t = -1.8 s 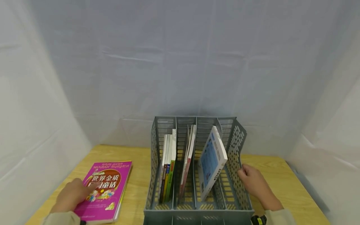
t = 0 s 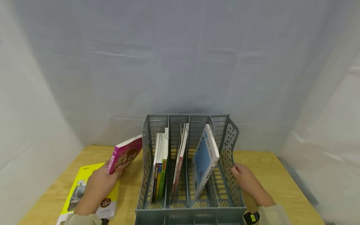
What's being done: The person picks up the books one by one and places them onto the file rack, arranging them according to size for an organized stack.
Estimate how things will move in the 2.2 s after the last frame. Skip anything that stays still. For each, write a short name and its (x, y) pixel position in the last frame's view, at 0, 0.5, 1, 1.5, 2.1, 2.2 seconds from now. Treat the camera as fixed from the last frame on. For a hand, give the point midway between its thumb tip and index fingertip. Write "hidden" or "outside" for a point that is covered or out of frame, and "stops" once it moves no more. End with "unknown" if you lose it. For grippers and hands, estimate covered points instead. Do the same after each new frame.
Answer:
magenta book: (126, 154) (130, 158) (130, 158) (126, 147) (99, 132) (97, 134)
left hand: (118, 162) (128, 167) (126, 171) (118, 157) (101, 140) (101, 141)

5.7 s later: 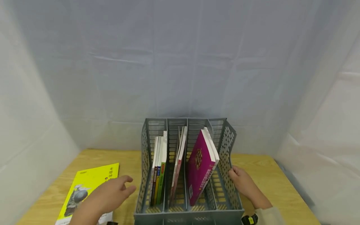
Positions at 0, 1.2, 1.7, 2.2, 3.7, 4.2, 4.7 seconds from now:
yellow book: (89, 189) (89, 189) (89, 189) (96, 191) (107, 188) (118, 160) hidden
left hand: (134, 181) (142, 185) (141, 184) (92, 181) (90, 179) (105, 174) unknown

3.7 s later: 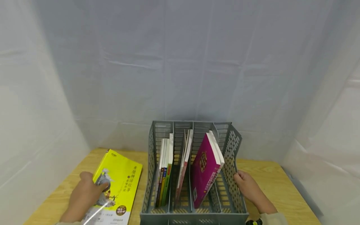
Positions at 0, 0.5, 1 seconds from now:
yellow book: (114, 187) (125, 161) hidden
left hand: (98, 178) (112, 174) unknown

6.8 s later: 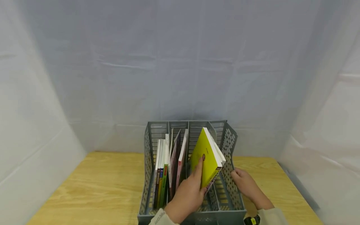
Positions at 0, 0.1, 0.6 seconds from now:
yellow book: (205, 159) (205, 160) (199, 155)
left hand: (201, 169) (201, 168) (190, 164)

